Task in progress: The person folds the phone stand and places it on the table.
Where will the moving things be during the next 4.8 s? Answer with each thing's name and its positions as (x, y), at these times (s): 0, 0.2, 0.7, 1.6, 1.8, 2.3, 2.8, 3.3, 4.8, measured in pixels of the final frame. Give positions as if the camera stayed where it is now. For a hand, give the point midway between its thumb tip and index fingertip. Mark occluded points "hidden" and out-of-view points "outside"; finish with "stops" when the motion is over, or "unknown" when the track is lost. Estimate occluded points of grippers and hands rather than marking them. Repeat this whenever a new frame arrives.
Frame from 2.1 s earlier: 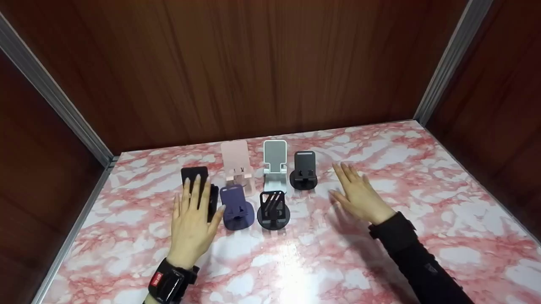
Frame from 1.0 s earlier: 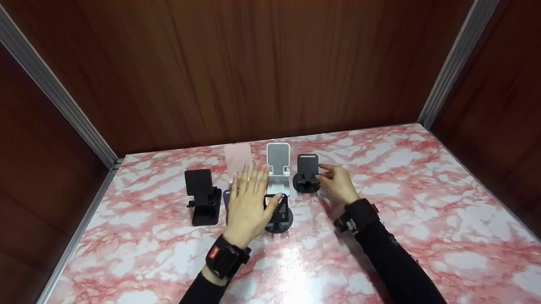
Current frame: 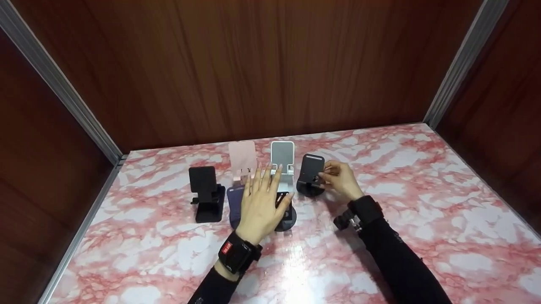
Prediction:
dark grey phone stand with round base: (311, 175) (313, 171) (316, 166) (307, 169) (305, 170) (296, 174) (295, 176) (297, 178) (298, 181)
right hand: (325, 171) (326, 168) (331, 162) (322, 165) (320, 166) (314, 170) (315, 174) (318, 176) (320, 181)

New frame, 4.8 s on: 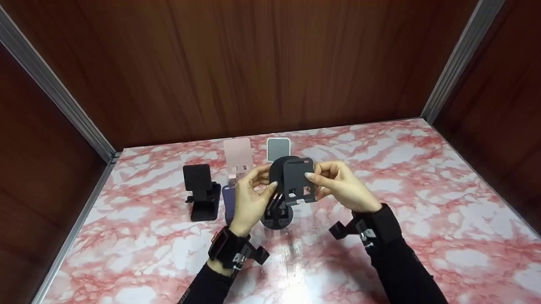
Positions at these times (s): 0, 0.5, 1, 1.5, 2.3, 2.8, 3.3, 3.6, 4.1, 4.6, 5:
right hand: (316, 179) (315, 183) (313, 186) (311, 179) (304, 167) (305, 170) stops

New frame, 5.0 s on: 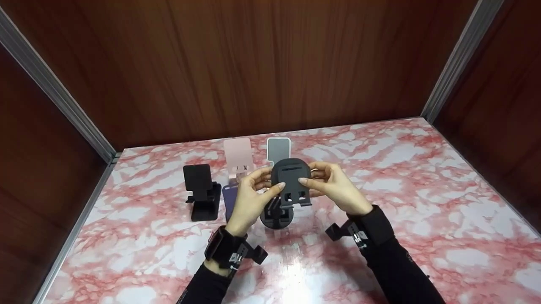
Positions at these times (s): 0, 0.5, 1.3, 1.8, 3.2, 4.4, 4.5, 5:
dark grey phone stand with round base: (292, 182) (295, 177) (328, 178) (337, 174) stops
left hand: (285, 174) (281, 163) (256, 182) (246, 187) (247, 189) (249, 190) (250, 190) (258, 194)
right hand: (303, 174) (309, 168) (342, 170) (350, 168) (349, 167) (336, 162) (334, 164) (312, 180)

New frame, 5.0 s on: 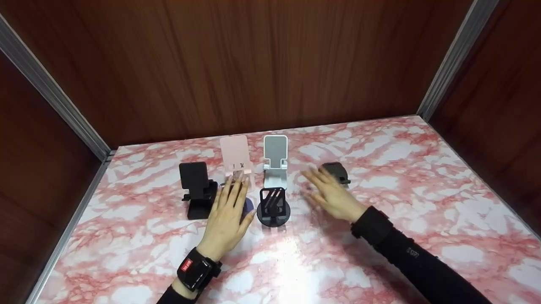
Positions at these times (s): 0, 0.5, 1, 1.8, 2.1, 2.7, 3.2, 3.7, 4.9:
black phone stand with diagonal slots: (273, 207) (273, 207) (272, 207) (290, 188) (293, 184) (294, 185) (292, 186) (291, 185) (289, 191)
left hand: (254, 192) (256, 194) (257, 194) (280, 191) (286, 193) (280, 188) (284, 188) (283, 186) (283, 182)
right hand: (309, 178) (291, 190) (286, 200) (304, 181) (307, 177) (308, 178) (308, 180) (309, 182) (308, 190)

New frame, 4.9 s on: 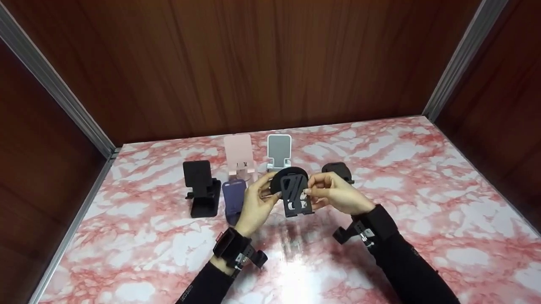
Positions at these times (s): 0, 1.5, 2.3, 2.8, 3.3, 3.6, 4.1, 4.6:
black phone stand with diagonal slots: (292, 191) (294, 189) (296, 192) (296, 193) (295, 190) (297, 190) (312, 178) (337, 172)
left hand: (286, 182) (289, 180) (292, 184) (293, 186) (292, 183) (292, 179) (290, 175) (307, 195)
right hand: (311, 190) (306, 177) (307, 183) (307, 184) (308, 182) (309, 182) (327, 169) (351, 164)

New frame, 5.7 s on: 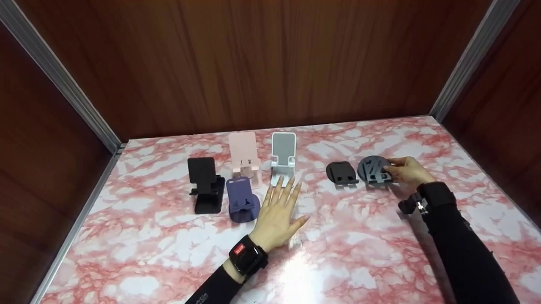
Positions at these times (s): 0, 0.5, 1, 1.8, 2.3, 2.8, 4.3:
purple phone stand with round base: (243, 200) (243, 200) (243, 200) (243, 200) (243, 200) (243, 200) (255, 199)
left hand: (308, 197) (308, 198) (308, 197) (301, 189) (275, 177) (247, 175) (253, 181)
right hand: (389, 161) (387, 160) (386, 161) (383, 159) (373, 152) (356, 154) (313, 182)

